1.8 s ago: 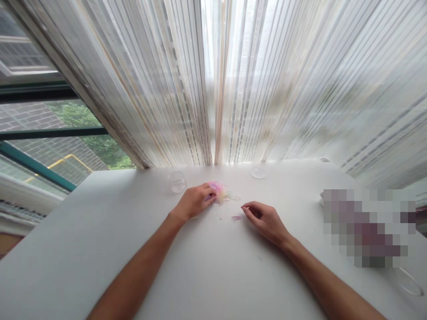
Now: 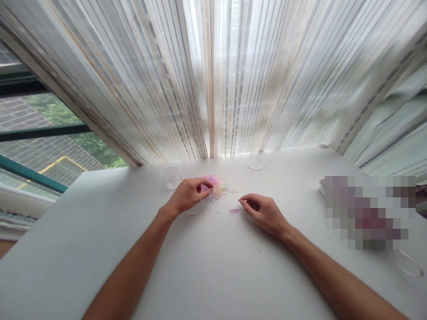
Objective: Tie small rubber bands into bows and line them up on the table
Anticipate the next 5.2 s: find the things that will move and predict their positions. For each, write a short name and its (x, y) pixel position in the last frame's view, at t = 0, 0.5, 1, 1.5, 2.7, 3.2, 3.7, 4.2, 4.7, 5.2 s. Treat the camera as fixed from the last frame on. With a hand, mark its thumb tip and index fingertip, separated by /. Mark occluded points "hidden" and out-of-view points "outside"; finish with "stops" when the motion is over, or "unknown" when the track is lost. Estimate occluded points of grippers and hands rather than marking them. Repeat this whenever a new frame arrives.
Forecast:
pink paper clip: hidden (221, 223) (219, 232) (218, 234) (216, 230) (209, 215) (209, 213) stops
pink paper clip: hidden hidden (221, 232) (220, 232) (217, 236) (217, 236) (215, 239) (220, 227) (216, 225) (208, 215)
left hand: (211, 190)/(212, 190) (217, 226)/(222, 226) (213, 234)/(215, 234) (212, 234)/(216, 234) (210, 229)/(215, 229) (203, 216)/(205, 215) (203, 213)/(204, 213) (210, 230)/(212, 220) (209, 227)/(212, 228) (202, 215)/(204, 213)
right hand: (242, 202)/(240, 205) (236, 215)/(232, 214) (230, 234)/(226, 236) (224, 233)/(222, 234) (228, 229)/(223, 231) (227, 231)/(221, 228) (223, 236)/(220, 238) (226, 228)/(221, 229) stops

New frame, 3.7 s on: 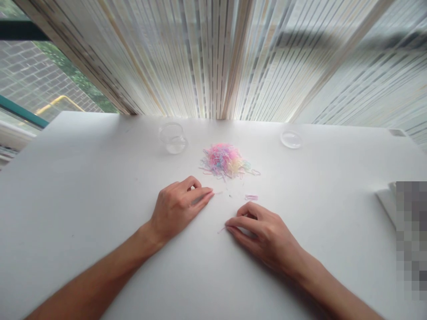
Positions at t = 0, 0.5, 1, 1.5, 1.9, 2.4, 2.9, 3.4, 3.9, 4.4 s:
pink paper clip: (222, 229) (232, 217) (226, 214) (217, 196) stops
left hand: (209, 193)/(211, 192) (218, 219)/(222, 207) (216, 214)/(220, 215) (209, 196)/(211, 192) (216, 196)/(219, 192) (212, 195)/(215, 191) (211, 195)/(213, 193) (211, 196)/(213, 192) (211, 193)/(214, 194) (199, 180)/(205, 178)
right hand: (233, 227)/(227, 228) (239, 220)/(232, 220) (238, 219)/(230, 216) (239, 221)/(230, 217) (238, 219)/(230, 218) (239, 219)/(231, 219) (239, 219)/(231, 220) (238, 219)/(231, 221) (238, 219)/(231, 220) (261, 208)/(252, 209)

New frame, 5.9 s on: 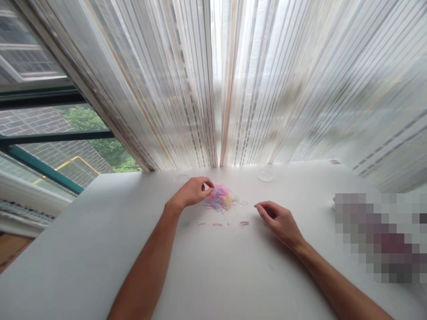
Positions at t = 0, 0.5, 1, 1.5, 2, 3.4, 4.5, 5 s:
pink paper clip: hidden hidden hidden (236, 207) (229, 243) (217, 226) (218, 224) hidden
left hand: (211, 190)/(212, 191) (215, 191)/(215, 192) (215, 191)/(216, 192) (237, 208)/(238, 210) (223, 247)/(226, 248) (210, 228)/(212, 228) (223, 248)/(225, 237) (212, 229)/(215, 227)
right hand: (256, 206)/(255, 210) (256, 207)/(255, 210) (256, 207)/(255, 211) (255, 214)/(252, 212) (235, 244)/(233, 248) (239, 241)/(234, 244) (238, 242)/(233, 243) (235, 248)/(231, 244)

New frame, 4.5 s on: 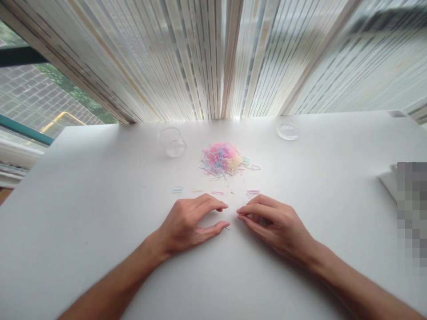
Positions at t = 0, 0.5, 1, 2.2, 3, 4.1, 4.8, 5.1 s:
pink paper clip: (227, 227) (227, 227) (224, 227) (230, 213) (232, 216) (231, 215) (219, 198) (217, 196)
left hand: (225, 221)/(227, 210) (211, 200)/(215, 197) (210, 195)/(213, 193) (224, 217)/(228, 218) (223, 219)/(227, 215) (222, 217)/(226, 218) (210, 200)/(213, 198) (209, 199)/(213, 196)
right hand: (245, 216)/(238, 217) (240, 223)/(235, 218) (233, 227)/(230, 230) (240, 222)/(235, 218) (241, 218)/(236, 220) stops

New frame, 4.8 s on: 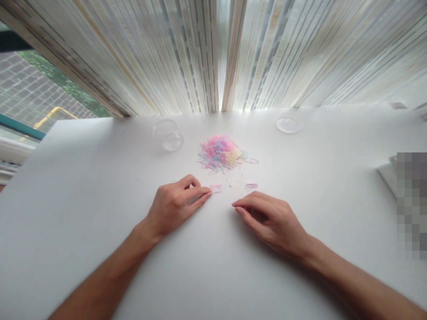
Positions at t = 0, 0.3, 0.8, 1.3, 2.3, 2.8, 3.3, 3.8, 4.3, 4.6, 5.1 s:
purple paper clip: hidden hidden (251, 186) (251, 185) (257, 186) (259, 185) (261, 183) stops
left hand: (207, 194)/(210, 192) (207, 193)/(210, 190) (213, 202)/(219, 199) (216, 204)/(221, 204) (212, 198)/(215, 197) (204, 187)/(207, 186) (189, 117)/(193, 121) (223, 147)/(228, 145) (219, 140)/(220, 139) (208, 141)/(212, 137) (211, 138)/(213, 140)
right hand: (241, 208)/(233, 210) (240, 209)/(233, 211) (240, 207)/(234, 202) (260, 187)/(256, 189) (263, 188)/(260, 188) (259, 191)/(253, 188) (266, 183)/(257, 175) (281, 164)/(271, 168) stops

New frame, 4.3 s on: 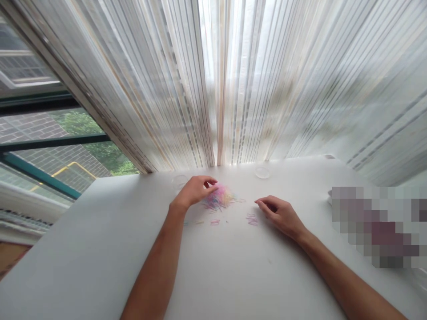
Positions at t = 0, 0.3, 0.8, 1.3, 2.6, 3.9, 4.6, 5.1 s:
pale paper clip: hidden hidden hidden hidden hidden (225, 205) (240, 223) (241, 224)
left hand: (217, 187)/(217, 186) (210, 188)/(212, 185) (211, 186)/(213, 187) (215, 192)/(217, 192) (214, 184)/(214, 185) (221, 206)/(220, 207) (213, 210)/(217, 209) (234, 230)/(239, 232)
right hand: (257, 202)/(255, 206) (257, 202)/(256, 207) (257, 201)/(256, 206) (257, 201)/(256, 206) (257, 202)/(256, 207) (250, 218)/(244, 218) (246, 226)/(242, 228) (247, 223)/(243, 225)

